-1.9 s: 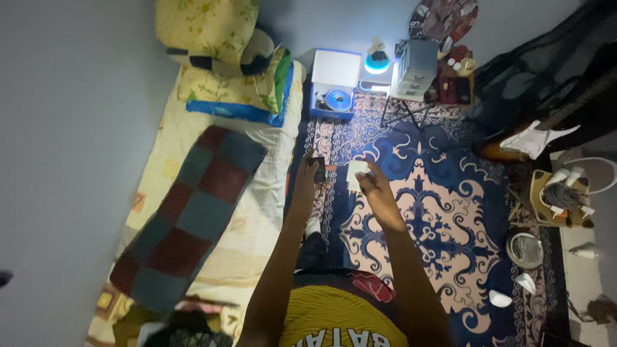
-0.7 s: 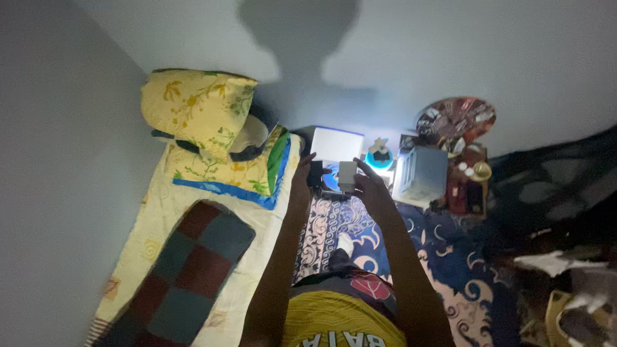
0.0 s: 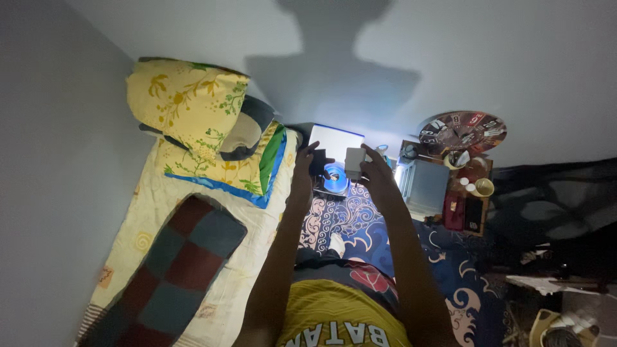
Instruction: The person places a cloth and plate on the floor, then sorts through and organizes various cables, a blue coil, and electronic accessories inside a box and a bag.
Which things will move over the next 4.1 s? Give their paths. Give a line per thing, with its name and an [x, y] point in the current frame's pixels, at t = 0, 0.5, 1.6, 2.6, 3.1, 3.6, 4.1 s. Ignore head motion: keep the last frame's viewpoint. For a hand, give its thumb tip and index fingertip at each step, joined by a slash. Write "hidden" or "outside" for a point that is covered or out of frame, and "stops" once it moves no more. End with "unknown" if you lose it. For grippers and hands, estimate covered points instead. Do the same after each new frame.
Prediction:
black charger plug: [318, 162] [318, 158] [364, 165] [475, 234] [448, 235] [442, 225] [414, 233]
white charger plug: [355, 163] [353, 160] [389, 175] [519, 245] [490, 239] [489, 237] [464, 249]
left hand: [311, 155]/[320, 143] [312, 153]/[318, 142] [360, 158]/[369, 150] [476, 229]/[477, 219] [456, 230]/[452, 223] [456, 232]/[449, 222] [426, 239]/[419, 226]
right hand: [364, 164]/[362, 149] [363, 162]/[361, 145] [397, 181]/[400, 163] [526, 253]/[528, 233] [495, 245]/[497, 225] [492, 244]/[491, 228] [463, 251]/[466, 243]

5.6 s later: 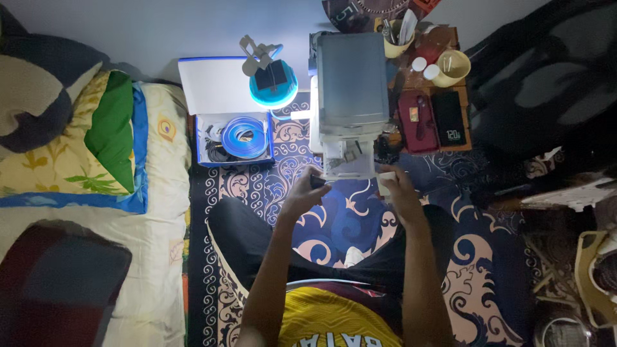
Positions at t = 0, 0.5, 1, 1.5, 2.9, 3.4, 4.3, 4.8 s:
black charger plug: [316, 181] [313, 171] [344, 159] [339, 151] [341, 154] [339, 149] [340, 147] hidden
white charger plug: [386, 182] [397, 178] [358, 156] [358, 151] [359, 146] [359, 144] [363, 145] hidden
translucent plastic drawer: [348, 159] [350, 161] [350, 161] [350, 161] [350, 161] [350, 161] [350, 157] [351, 133]
left hand: [330, 186]/[322, 176] [322, 179]/[318, 155] [345, 169]/[344, 146] [347, 174]/[347, 143] [339, 166]/[337, 148] [336, 163]/[334, 138] [321, 154]/[319, 140] [319, 137]/[315, 117]
right hand: [383, 180]/[380, 171] [403, 179]/[399, 161] [351, 163]/[359, 147] [363, 165]/[361, 155] [363, 161]/[357, 148] [360, 155]/[362, 146] [386, 156]/[388, 143] [387, 136]/[392, 119]

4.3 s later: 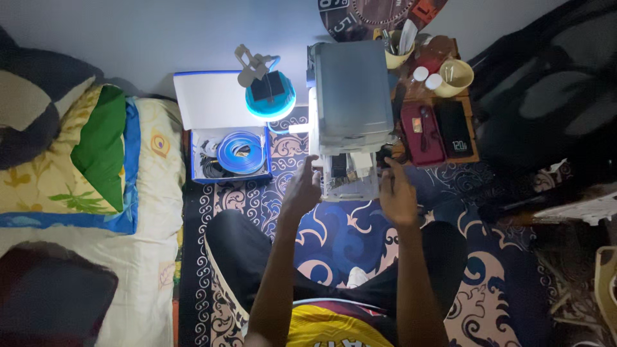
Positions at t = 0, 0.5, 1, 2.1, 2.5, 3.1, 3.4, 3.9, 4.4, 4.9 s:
translucent plastic drawer: [349, 176] [350, 152] [346, 109] [346, 109] hidden hidden hidden hidden hidden hidden
left hand: [319, 172]/[316, 157] [316, 154]/[311, 134] [310, 152]/[303, 136] [174, 78]/[212, 35] outside unknown
right hand: [386, 173]/[387, 160] [387, 152]/[391, 135] [374, 143]/[384, 127] [367, 80]/[382, 38] [304, 81]/[310, 25] unknown

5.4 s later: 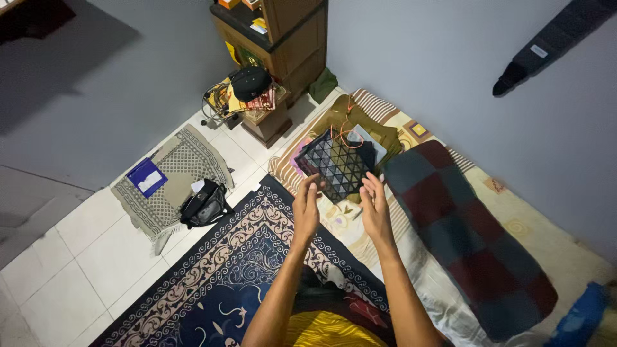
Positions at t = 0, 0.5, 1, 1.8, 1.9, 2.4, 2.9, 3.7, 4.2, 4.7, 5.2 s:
orange cable: [345, 132] [345, 132] [345, 132] [345, 132] [348, 131] [346, 132] [346, 130] [386, 172] [483, 238] outside outside
left hand: [313, 185]/[319, 176] [310, 154]/[315, 149] [321, 139]/[327, 135] [325, 154]/[327, 153] [328, 154]/[326, 148] [334, 160]/[337, 159] [335, 154]/[338, 156] [383, 159]/[387, 164] [460, 231]/[459, 238] [545, 321]/[544, 328] outside
right hand: [364, 188]/[368, 174] [356, 160]/[359, 149] [364, 151]/[367, 143] [347, 154]/[350, 151] [346, 155]/[349, 152] [339, 161]/[341, 154] [349, 156]/[349, 155] [388, 207]/[386, 203] [454, 280]/[467, 279] outside outside

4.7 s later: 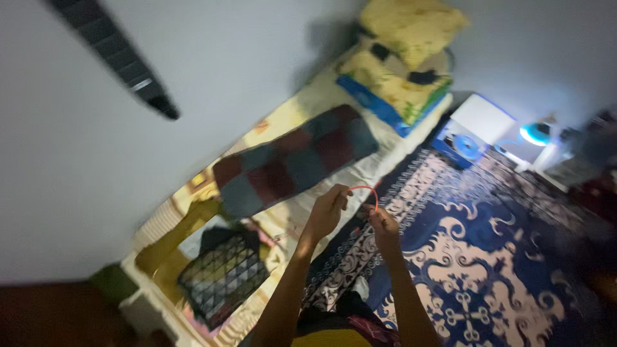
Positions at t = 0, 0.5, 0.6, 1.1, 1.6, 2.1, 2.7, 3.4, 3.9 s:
orange cable: [369, 190] [424, 189] [435, 190] [467, 191] [473, 192] [484, 191] [494, 197] [510, 208] [509, 199]
left hand: [344, 193]/[348, 194] [390, 183]/[395, 189] [399, 185]/[405, 189] [427, 187]/[437, 181] [441, 206]/[451, 203] [438, 217]/[456, 216] [484, 208]/[487, 202] [501, 194]/[506, 189] [495, 187]/[499, 185]
right hand: [373, 212]/[366, 209] [422, 220]/[416, 211] [430, 222]/[424, 213] [466, 214]/[453, 204] [475, 203]/[462, 192] [482, 197]/[478, 188] [487, 204]/[474, 209] [512, 211]/[495, 209] [523, 208]/[498, 203]

